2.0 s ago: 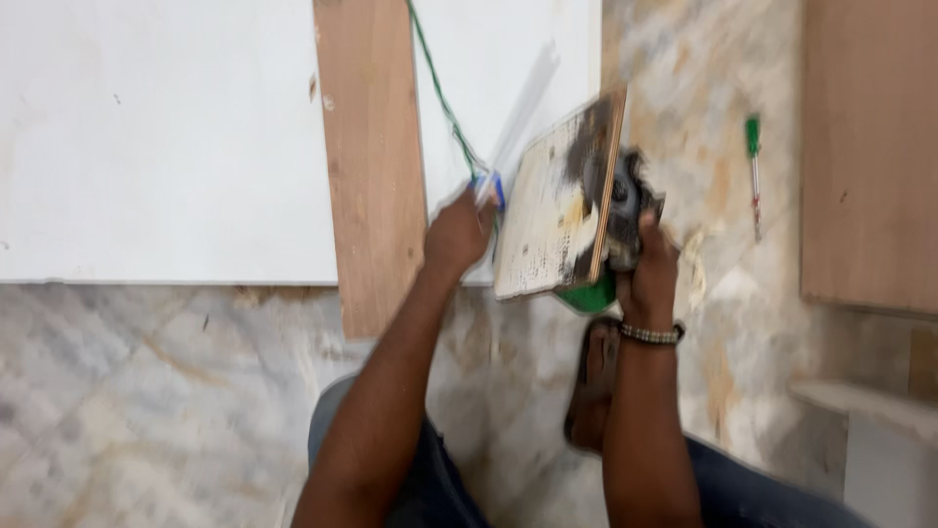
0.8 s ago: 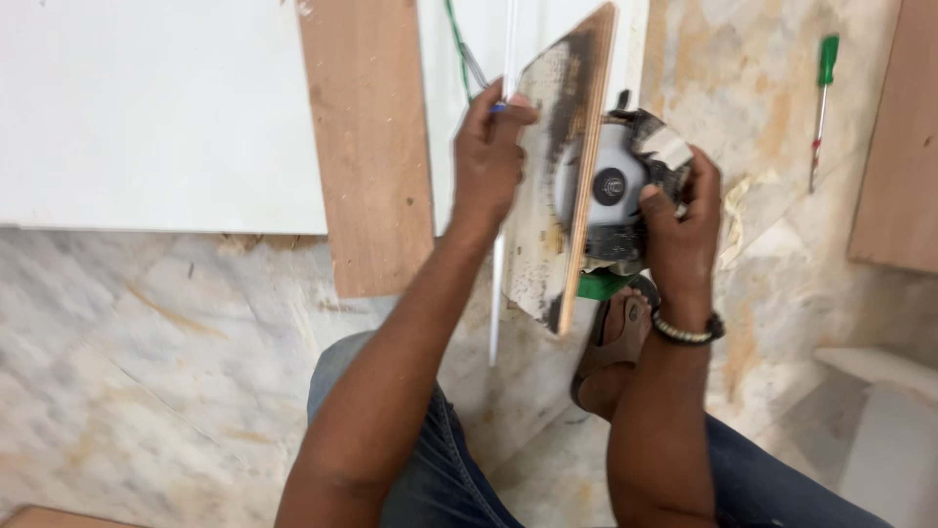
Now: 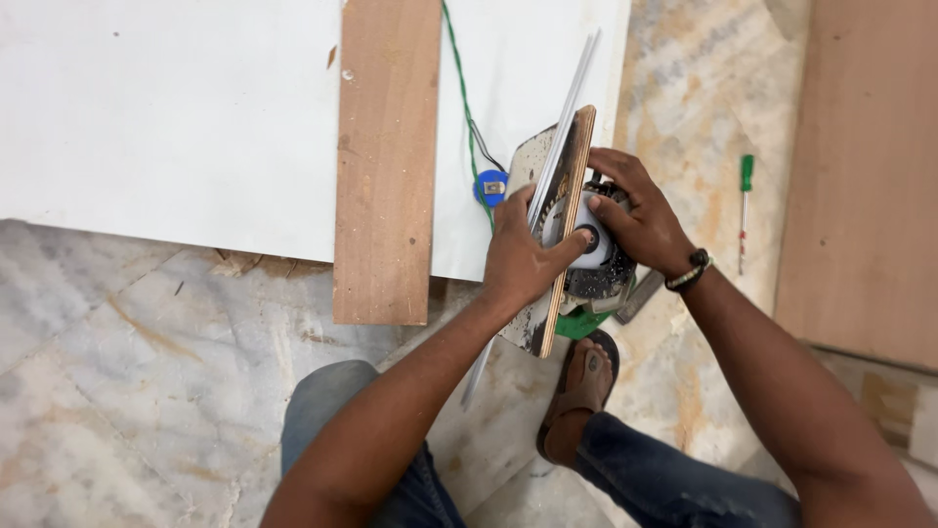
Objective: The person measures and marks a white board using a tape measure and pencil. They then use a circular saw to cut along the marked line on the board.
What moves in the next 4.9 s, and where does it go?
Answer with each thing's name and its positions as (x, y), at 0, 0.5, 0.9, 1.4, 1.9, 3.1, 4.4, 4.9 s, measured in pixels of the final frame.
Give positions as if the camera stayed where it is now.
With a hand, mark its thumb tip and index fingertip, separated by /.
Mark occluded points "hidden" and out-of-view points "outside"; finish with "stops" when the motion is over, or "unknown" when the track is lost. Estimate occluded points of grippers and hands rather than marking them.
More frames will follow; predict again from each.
green circular saw with plywood base: (577, 242) (576, 240) (574, 238) (568, 238) (578, 241) (581, 248) (601, 263) (599, 259)
long aluminium channel strip: (533, 214) (527, 245) (518, 231) (509, 237) (518, 246) (535, 230) (555, 242) (539, 255)
left hand: (586, 240)/(529, 187) (579, 258)/(519, 205) (562, 245)/(531, 205) (554, 241)/(524, 205) (563, 250)/(536, 211) (577, 249)/(551, 209) (593, 266)/(567, 224) (593, 265)/(557, 233)
right hand: (590, 199)/(586, 157) (587, 202)/(576, 153) (595, 212)/(596, 154) (587, 205)/(583, 142) (610, 159)/(576, 152) (676, 127)/(598, 144) (613, 231)/(640, 185) (622, 226)/(636, 172)

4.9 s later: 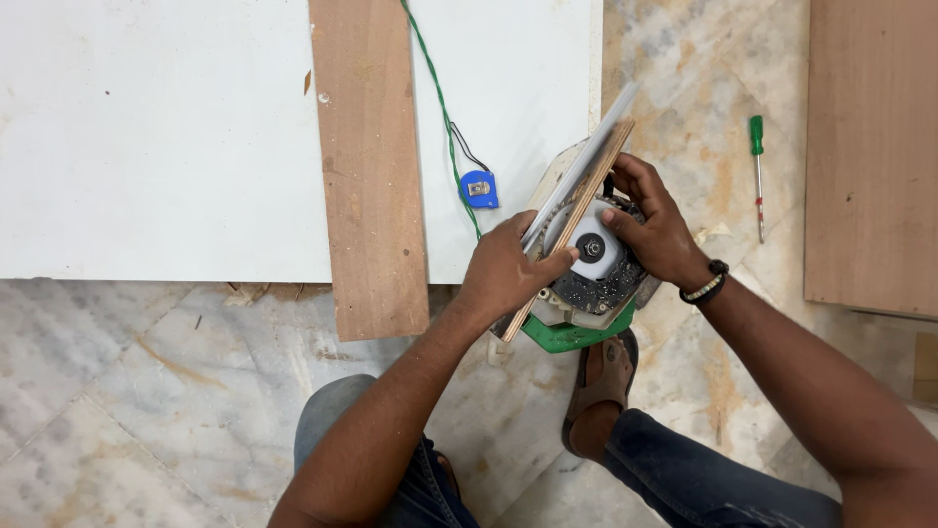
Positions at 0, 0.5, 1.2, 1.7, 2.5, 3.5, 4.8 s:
long aluminium channel strip: (520, 252) (535, 254) (534, 251) (529, 249) (542, 230) (537, 245) (539, 238)
left hand: (573, 257)/(539, 227) (568, 266)/(538, 231) (562, 265)/(532, 219) (556, 263)/(532, 218) (558, 267)/(527, 213) (562, 270)/(532, 207) (563, 264)/(542, 201)
right hand: (603, 213)/(614, 155) (603, 213)/(612, 155) (601, 214)/(605, 149) (595, 215)/(597, 145) (600, 219)/(600, 146) (602, 214)/(603, 146) (623, 201)/(617, 153)

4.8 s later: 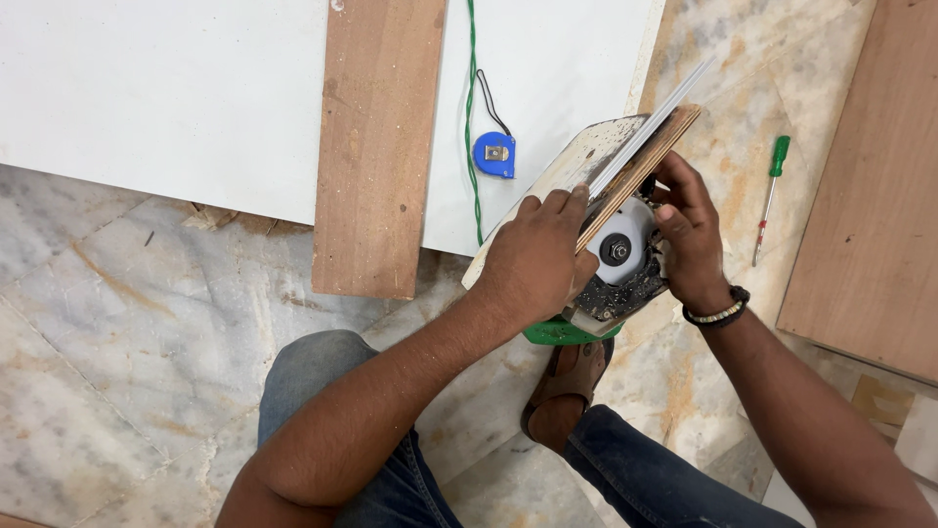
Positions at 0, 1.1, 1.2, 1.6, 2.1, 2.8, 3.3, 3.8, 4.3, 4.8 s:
long aluminium channel strip: (561, 227) (556, 222) (555, 219) (556, 217) (556, 208) (554, 211) (557, 208) (558, 217) stops
right hand: (664, 207)/(663, 150) (648, 198)/(651, 141) (643, 200)/(649, 139) stops

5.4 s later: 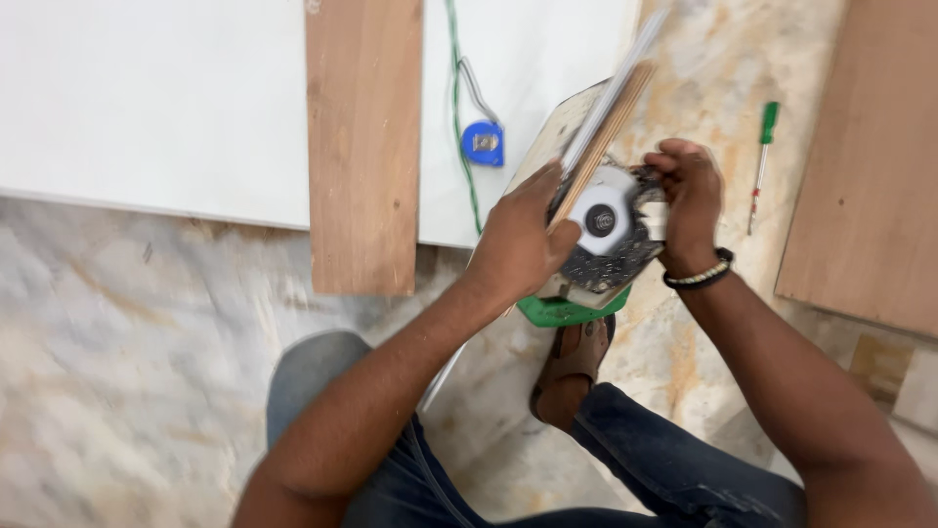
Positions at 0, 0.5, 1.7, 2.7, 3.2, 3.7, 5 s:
green circular saw with plywood base: (589, 217) (589, 230) (580, 223) (559, 236) (572, 202) (626, 169) (646, 179)
long aluminium channel strip: (544, 205) (529, 223) (528, 228) (540, 230) (502, 213) (505, 229) (585, 206)
left hand: (566, 225)/(550, 169) (560, 224)/(544, 165) (551, 231)/(530, 173) (540, 247)/(521, 211) (491, 210)/(498, 192) (533, 203)/(528, 213) (634, 176)/(614, 218)
right hand: (691, 152)/(666, 147) (702, 170)/(625, 154) (668, 154)/(612, 158) (591, 282)/(578, 264) (602, 268)/(586, 260) (652, 231)/(633, 228) (632, 243)/(600, 259)

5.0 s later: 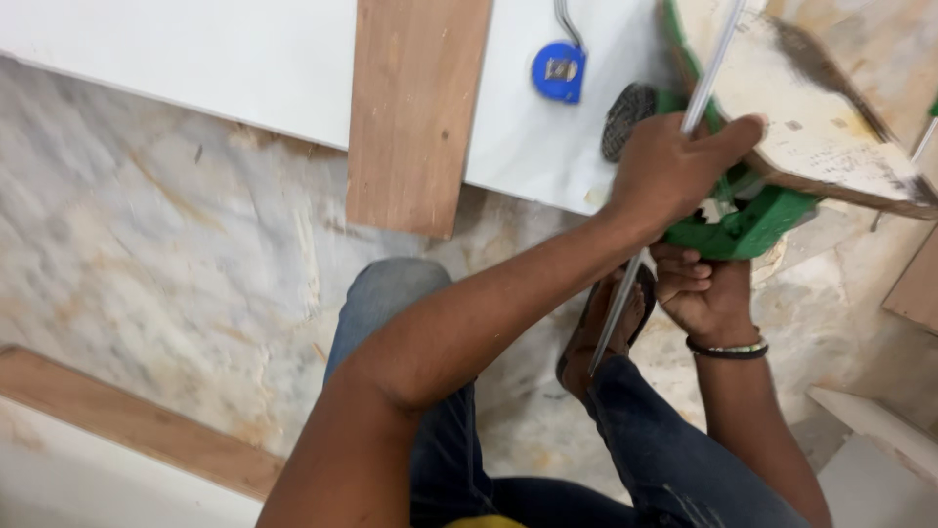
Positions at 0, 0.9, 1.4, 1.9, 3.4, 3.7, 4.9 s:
green circular saw with plywood base: (769, 132) (764, 151) (699, 138) (662, 146) (631, 184) (624, 190) (584, 200)
long aluminium channel strip: (676, 157) (630, 180) (532, 171) (528, 138) (569, 232) (560, 228) (530, 209)
left hand: (756, 126)/(710, 179) (692, 165)/(681, 197) (596, 185)/(545, 177) (539, 136)/(547, 124) (579, 263)/(570, 150) (569, 268)/(565, 155) (551, 300)/(556, 166)
right hand: (723, 213)/(676, 226) (733, 220)/(688, 222) (724, 227)/(687, 214) (704, 230)/(683, 221) (669, 237)/(677, 212) (660, 238)/(677, 211) (629, 245)/(674, 221)

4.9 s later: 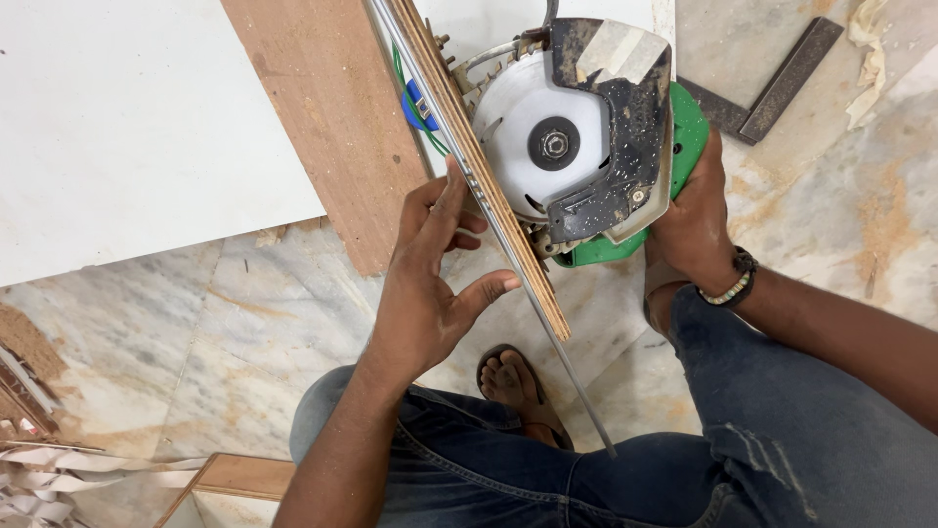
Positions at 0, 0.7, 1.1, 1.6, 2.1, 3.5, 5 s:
green circular saw with plywood base: (557, 150) (593, 124) (599, 97) outside outside (81, 214) (123, 138)
long aluminium channel strip: (484, 198) (512, 207) (523, 206) (321, 140) (319, 153) stops
blue tape measure: (419, 107) (419, 107) (419, 107) (419, 107) (419, 107) (419, 107) (589, 219)
left hand: (526, 289)/(459, 156) (529, 283)/(455, 142) (555, 243)/(506, 164) (335, 144)/(326, 129) (603, 186)/(600, 164) (136, 166)/(125, 168) (619, 272)/(578, 145)
right hand: (627, 173)/(670, 121) (641, 159)/(656, 122) (662, 140)/(638, 125) (713, 70)/(685, 74) (704, 99)/(672, 127) (568, 241)/(560, 218) (597, 211)/(564, 189)

